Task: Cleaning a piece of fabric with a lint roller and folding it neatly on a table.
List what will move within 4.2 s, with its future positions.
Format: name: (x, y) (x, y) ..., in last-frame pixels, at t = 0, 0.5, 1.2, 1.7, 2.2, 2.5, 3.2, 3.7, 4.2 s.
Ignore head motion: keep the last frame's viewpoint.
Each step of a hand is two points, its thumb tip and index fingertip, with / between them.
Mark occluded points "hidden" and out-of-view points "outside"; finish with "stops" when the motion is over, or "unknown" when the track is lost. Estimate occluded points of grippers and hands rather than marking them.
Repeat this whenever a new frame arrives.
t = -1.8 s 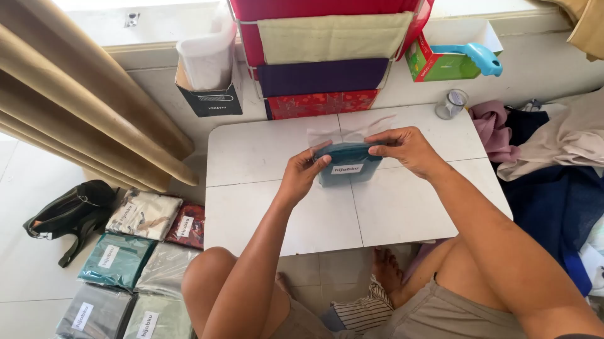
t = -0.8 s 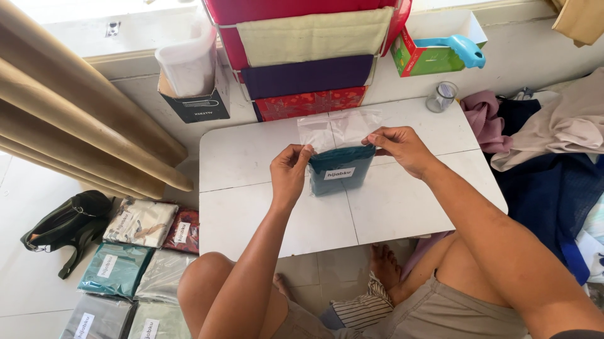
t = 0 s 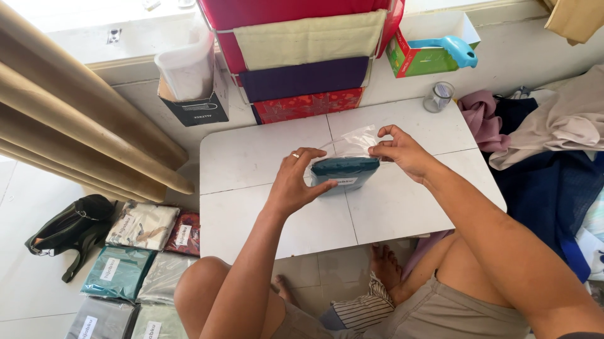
teal fabric in clear labeled plastic bag: (343, 175) (337, 174) (336, 169) (340, 187) (336, 192) stops
left hand: (331, 184)/(325, 156) (321, 177)/(319, 158) (322, 173)/(313, 155) (321, 178)/(313, 178) (322, 183)/(314, 185) stops
right hand: (372, 151)/(379, 135) (357, 172)/(359, 144) (354, 162)/(356, 156) (348, 164)/(355, 167) (320, 193)/(322, 166) stops

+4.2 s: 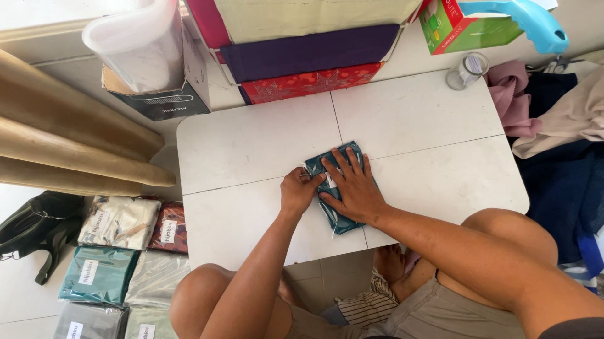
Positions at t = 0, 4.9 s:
pale pinkish-beige fabric: (572, 113) outside
right hand: (321, 194)/(323, 161) outside

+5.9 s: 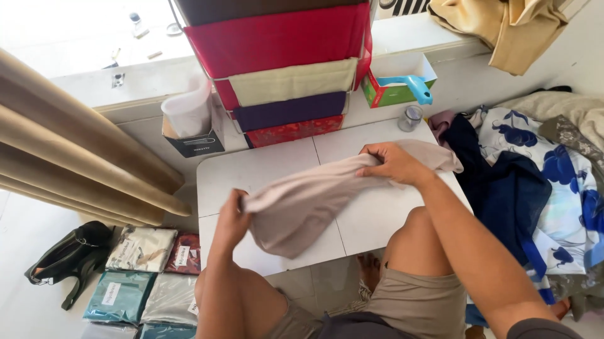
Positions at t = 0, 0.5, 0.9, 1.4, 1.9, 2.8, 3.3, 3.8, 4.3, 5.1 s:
pale pinkish-beige fabric: (316, 196) (334, 195) (331, 195) (338, 187) (357, 191) (334, 198) (333, 199) (344, 198) (346, 196) (364, 195)
left hand: (255, 211)/(248, 198) (311, 207)/(309, 200) (315, 216)/(306, 210) (313, 220)/(305, 226) (308, 196)/(304, 188) (252, 195)/(255, 182) (248, 200)/(241, 196) (263, 224)/(257, 220) (242, 207)/(242, 209) (307, 213)/(288, 172)
right hand: (361, 177)/(360, 169) (338, 210)/(322, 187) (334, 193)/(323, 173) (361, 175)/(344, 164) (448, 128)/(426, 117) (428, 138)/(420, 123) (435, 139)/(426, 125) (448, 138)/(442, 121) (474, 140)/(473, 125) (305, 207)/(303, 203)

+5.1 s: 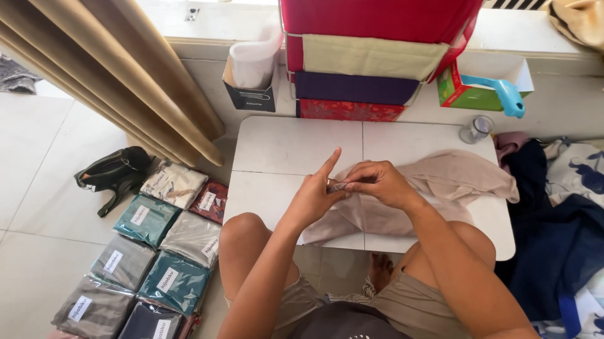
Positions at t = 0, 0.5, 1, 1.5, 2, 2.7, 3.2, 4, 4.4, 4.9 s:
pale pinkish-beige fabric: (415, 193) (408, 196) (400, 199) (397, 192) (431, 200) (409, 200) (357, 217) (370, 204) (375, 205) (376, 200)
left hand: (350, 197)/(339, 150) (341, 192)/(336, 190) (335, 209)/(330, 201) (329, 204)/(322, 200) (315, 214)/(305, 213) (275, 176)/(270, 172) (339, 196)/(339, 189) (298, 174)/(285, 170) (287, 193)/(274, 194) (262, 171)/(246, 164)
right hand: (347, 190)/(345, 186) (362, 172)/(364, 171) (373, 163)/(373, 170) (431, 139)/(426, 144) outside outside (363, 199)/(370, 161) (421, 162)/(420, 157) (436, 155)/(437, 153) (452, 162)/(450, 150)

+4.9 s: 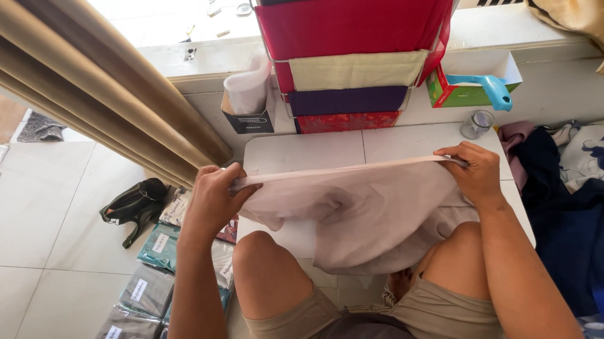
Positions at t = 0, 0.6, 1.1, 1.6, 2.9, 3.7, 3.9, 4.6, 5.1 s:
pale pinkish-beige fabric: (368, 207) (372, 212) (370, 206) (366, 203) (365, 220) (363, 219) (361, 219) (360, 216) (356, 215)
left hand: (257, 189)/(241, 184) (263, 213)/(249, 212) (246, 211)/(237, 208) (187, 188)/(191, 184) (315, 197)/(321, 189) (333, 210)/(336, 204) (333, 211)/(335, 205) (331, 205)/(333, 200) (323, 183)/(327, 183)
right hand: (442, 164)/(438, 153) (455, 159)/(451, 149) (466, 155)/(467, 143) (462, 162)/(461, 153) (373, 182)/(372, 181) (374, 178)/(372, 183) (374, 174)/(371, 178) (371, 172)/(371, 177) (368, 177)/(367, 176)

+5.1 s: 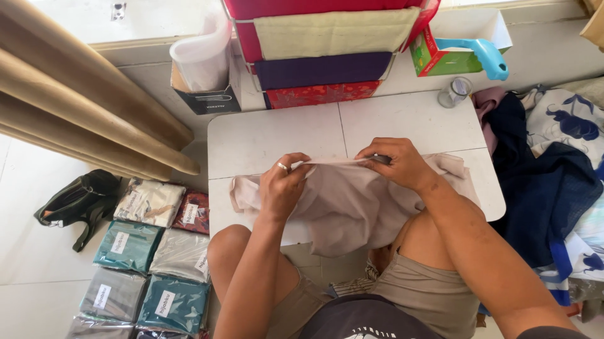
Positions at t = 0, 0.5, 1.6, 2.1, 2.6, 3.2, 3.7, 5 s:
pale pinkish-beige fabric: (349, 202) (344, 202) (355, 203) (349, 201) (351, 198) (349, 197) (342, 198) (360, 193)
left hand: (310, 169)/(315, 169) (303, 165)/(305, 173) (256, 159)/(258, 158) (255, 159)/(256, 159) (253, 164)/(253, 161) (245, 164)/(244, 162) (216, 162)/(212, 160) (238, 171)/(233, 169)
right hand: (360, 161)/(359, 159) (361, 164)/(362, 165) (412, 179)/(428, 174) (411, 191)/(416, 181) (422, 167)/(426, 167) (432, 166)/(437, 160) (436, 171)/(436, 164) (487, 126)/(482, 120)

